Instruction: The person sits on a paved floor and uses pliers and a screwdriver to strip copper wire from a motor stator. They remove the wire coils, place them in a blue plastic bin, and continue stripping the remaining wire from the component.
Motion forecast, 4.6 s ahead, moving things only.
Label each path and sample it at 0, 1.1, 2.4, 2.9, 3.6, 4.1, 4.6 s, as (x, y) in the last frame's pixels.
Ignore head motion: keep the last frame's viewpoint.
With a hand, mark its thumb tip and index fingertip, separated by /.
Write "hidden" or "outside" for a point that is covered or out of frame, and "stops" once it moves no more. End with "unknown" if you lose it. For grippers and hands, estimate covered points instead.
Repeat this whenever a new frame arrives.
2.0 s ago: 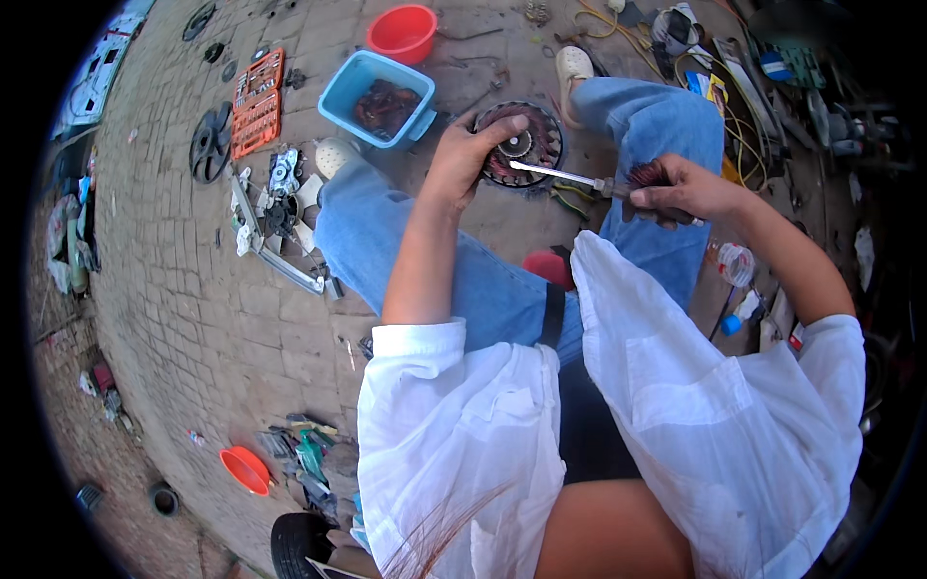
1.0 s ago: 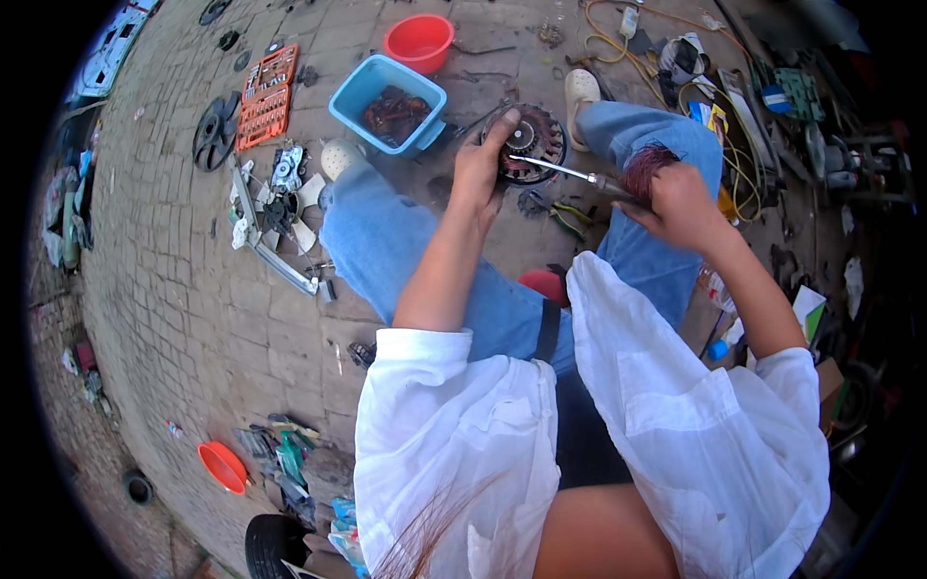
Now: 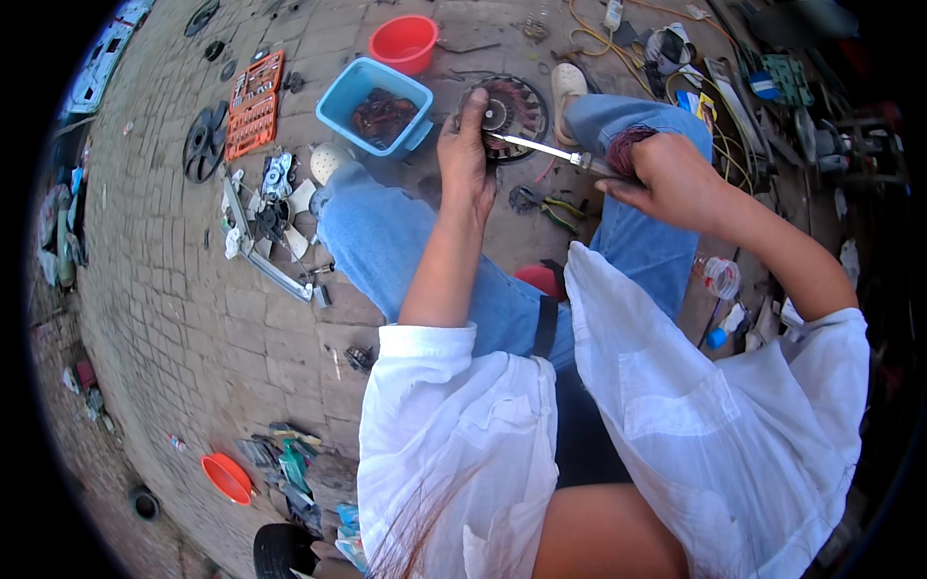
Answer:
round motor rotor with copper windings: (505, 117) (491, 104) (490, 104) (488, 104) (482, 114) (426, 149) (403, 156)
long screwdriver with dark handle: (582, 161) (548, 166) (572, 164) (559, 173) (550, 178) (510, 200) (460, 227)
coil of copper wire: (629, 151) (584, 168) (607, 203) (590, 177) (585, 181) (526, 191) (580, 218)
left hand: (476, 94)/(487, 95) (430, 96)/(465, 104) (427, 87)/(466, 97) (432, 93)/(468, 103) (424, 104)/(460, 104) (384, 142)/(410, 130) (369, 160)/(380, 147)
right hand: (608, 191)/(650, 183) (558, 190)/(592, 192) (586, 164)/(577, 181) (558, 194)/(590, 212) (564, 210)/(593, 206) (514, 195)/(529, 204) (553, 235)/(571, 230)

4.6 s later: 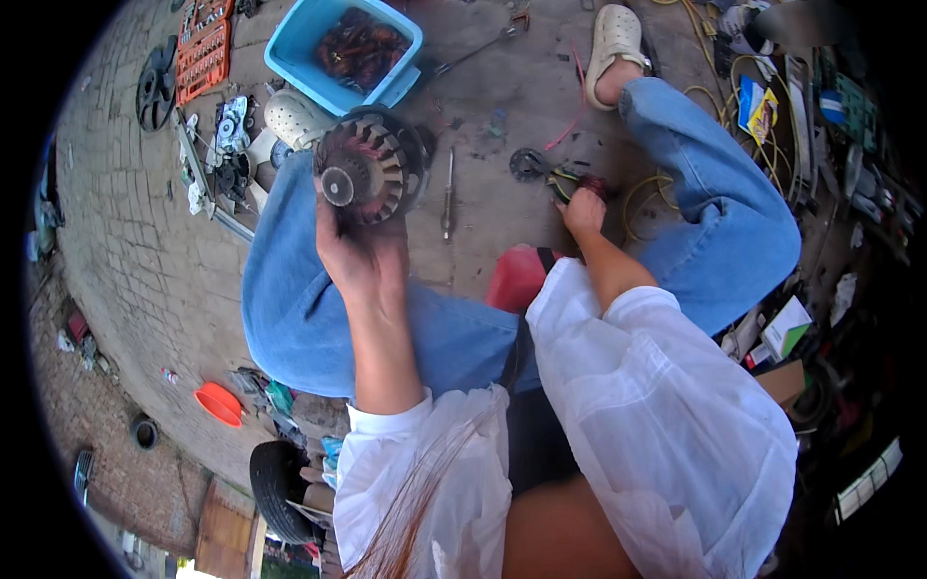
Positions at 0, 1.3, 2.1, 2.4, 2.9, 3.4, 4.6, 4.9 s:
round motor rotor with copper windings: (368, 166) (348, 156) (371, 144) (377, 154) (399, 157) (455, 136) (447, 127) (460, 124)
green and yellow pliers: (563, 184) (555, 199) (491, 327) (498, 331) (520, 345) (509, 342) (524, 313) (541, 316)
coil of copper wire: (592, 188) (565, 207) (514, 345) (527, 347) (548, 348) (522, 353) (541, 333) (550, 323)
left hand: (318, 186)/(335, 149) (307, 191)/(318, 143) (346, 169)/(329, 123) (365, 174)/(334, 131) (407, 180)/(365, 137) (466, 155)/(426, 117) (425, 125)/(413, 101) (454, 130)/(430, 102)
right hand: (557, 202)/(578, 198) (562, 216)/(559, 208) (497, 330)/(484, 331) (503, 318)/(491, 324) (541, 309)/(526, 320) (540, 326)/(514, 335) (534, 308)/(533, 310) (586, 280)/(556, 288)

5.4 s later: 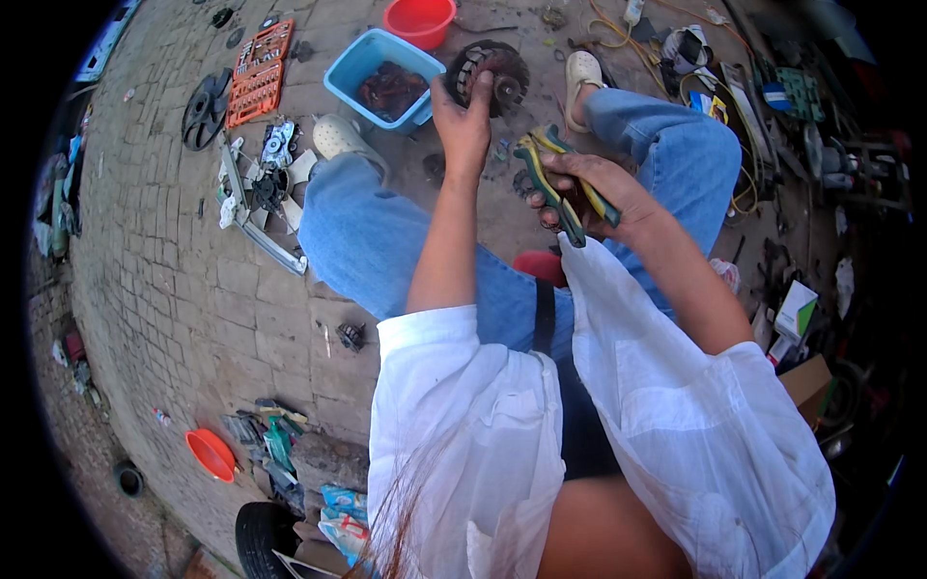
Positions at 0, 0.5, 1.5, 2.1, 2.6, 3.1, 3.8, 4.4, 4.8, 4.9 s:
round motor rotor with copper windings: (487, 78) (487, 77) (489, 87) (487, 88) (493, 81) (508, 82) (512, 86) (511, 83) stops
green and yellow pliers: (552, 169) (551, 170) (568, 184) (566, 187) (572, 179) (578, 168) (575, 156) (582, 151) (590, 145) (590, 147)
coil of copper wire: (566, 197) (567, 198) (586, 220) (586, 218) (597, 210) (601, 198) (598, 189) (620, 188) stops
left hand: (487, 75)/(470, 68) (491, 74)/(469, 66) (489, 74)/(470, 73) (484, 78)/(461, 76) (502, 76)/(474, 72) (519, 84)/(493, 70) (508, 78)/(491, 75) (508, 75)/(487, 73) stops
right hand: (547, 156)/(563, 181) (557, 156)/(553, 178) (555, 194)/(557, 204) (558, 200)/(556, 217) (576, 165)/(573, 192) (590, 152)/(590, 171) (592, 152)/(570, 153) (604, 153)/(597, 160) (618, 159)/(606, 162) (606, 171)/(599, 170)

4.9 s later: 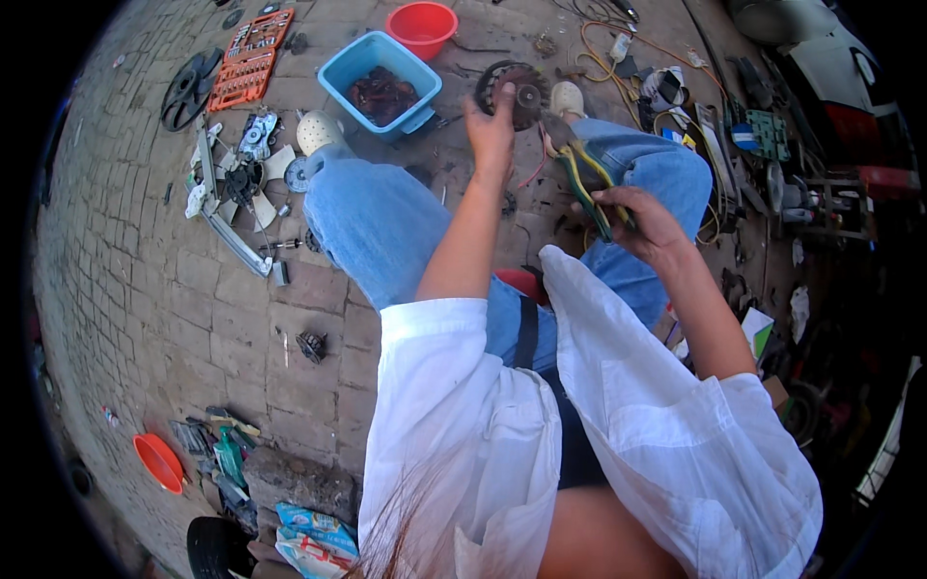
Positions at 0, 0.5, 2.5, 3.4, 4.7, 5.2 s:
round motor rotor with copper windings: (511, 94) (520, 94) (522, 112) (517, 118) (467, 125) (492, 109)
green and yellow pliers: (585, 169) (575, 175) (585, 192) (583, 191) (502, 181) (502, 181)
coil of copper wire: (608, 216) (605, 214) (598, 225) (605, 212) (533, 181) (538, 166)
left hand: (511, 86)/(490, 82) (519, 89)/(493, 86) (526, 103)/(505, 95) (496, 97)/(494, 98) (445, 111)/(445, 108) (487, 105)/(462, 94)
right hand: (598, 192)/(590, 191) (601, 194)/(581, 191) (588, 225)/(593, 229) (591, 226)/(594, 220) (537, 155)/(529, 164) (521, 139)/(519, 154)

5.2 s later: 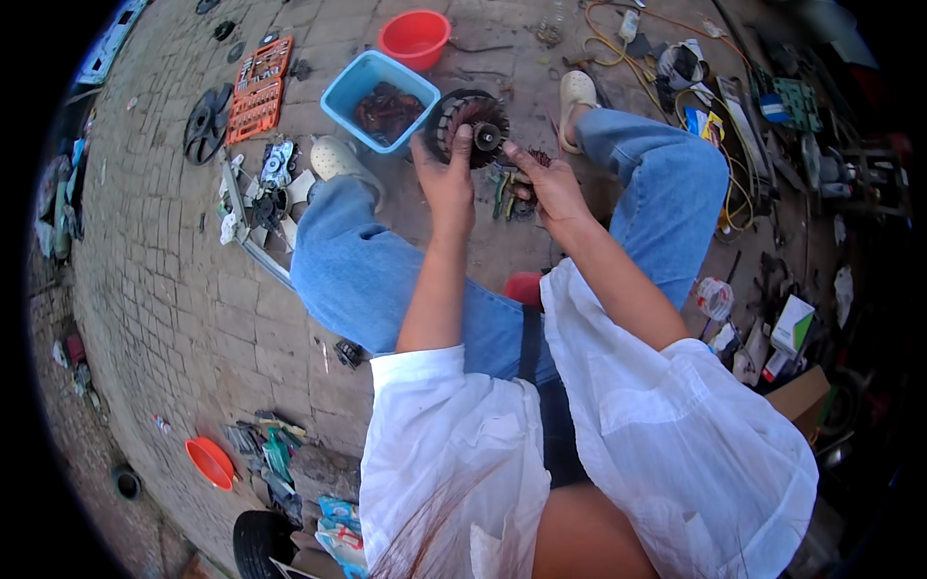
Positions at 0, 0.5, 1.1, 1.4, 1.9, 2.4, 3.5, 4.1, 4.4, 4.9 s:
round motor rotor with copper windings: (472, 127) (475, 140) (474, 146) (470, 165) (465, 198) stops
coil of copper wire: (532, 177) (538, 181) (519, 180) (516, 175) (561, 217) (637, 386) (582, 309) (578, 220) (565, 227) (564, 245)
left hand: (463, 127)/(442, 115) (446, 128)/(454, 121) (447, 136)/(460, 138) (506, 157)/(510, 142) (448, 151)/(461, 153) (461, 144)/(474, 147) (465, 158)/(470, 164) (537, 194)/(542, 179) (502, 222)/(506, 208) (568, 466)/(590, 436)
right hand: (510, 152)/(512, 166) (524, 164)/(519, 172) (542, 154)/(547, 171) (532, 132)/(533, 144) (568, 258)/(571, 250) (590, 392)/(591, 382) (606, 336)/(615, 323) (580, 175)/(563, 205) (560, 216)/(565, 230) (552, 227)/(555, 244)

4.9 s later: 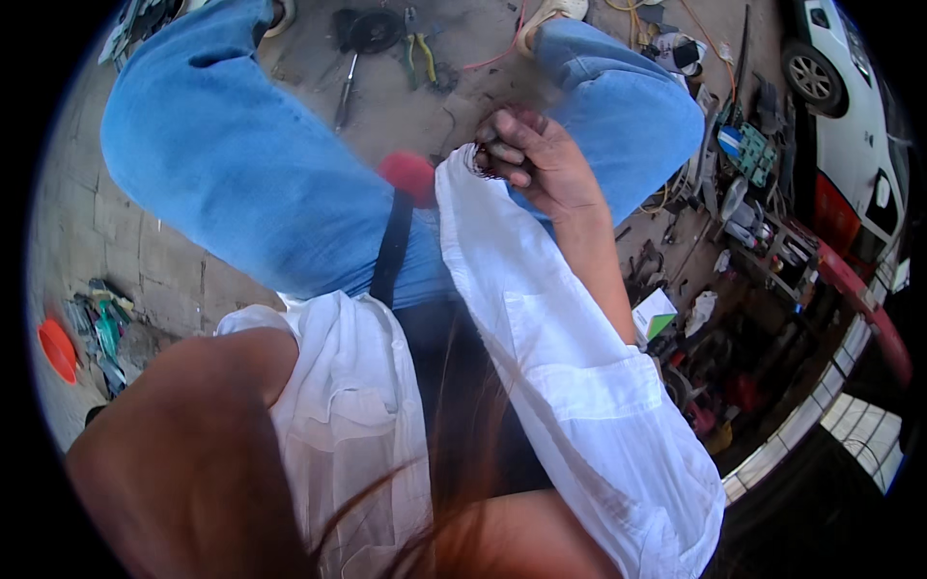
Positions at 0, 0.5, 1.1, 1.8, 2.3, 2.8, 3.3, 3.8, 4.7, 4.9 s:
round motor rotor with copper windings: (377, 29) (377, 29) (377, 29) (423, 71) (468, 116) (565, 64) hidden hidden hidden hidden
coil of copper wire: (503, 142) (518, 138) (461, 150) (455, 115) (764, 104) (746, 117) (639, 74) (599, 86) (630, 87) (621, 91)
left hand: (507, 515)/(537, 468) (579, 514)/(617, 441) (605, 477)/(645, 378) (373, 62)/(389, 32) outside unknown
right hand: (498, 114)/(490, 135) (492, 123)/(496, 146) (438, 135)/(428, 150) (423, 139)/(405, 167) (786, 105)/(726, 70) (762, 134)/(717, 117) (619, 52)/(596, 65) (663, 69)/(589, 64) (680, 101)/(616, 100) (676, 112)/(625, 117)

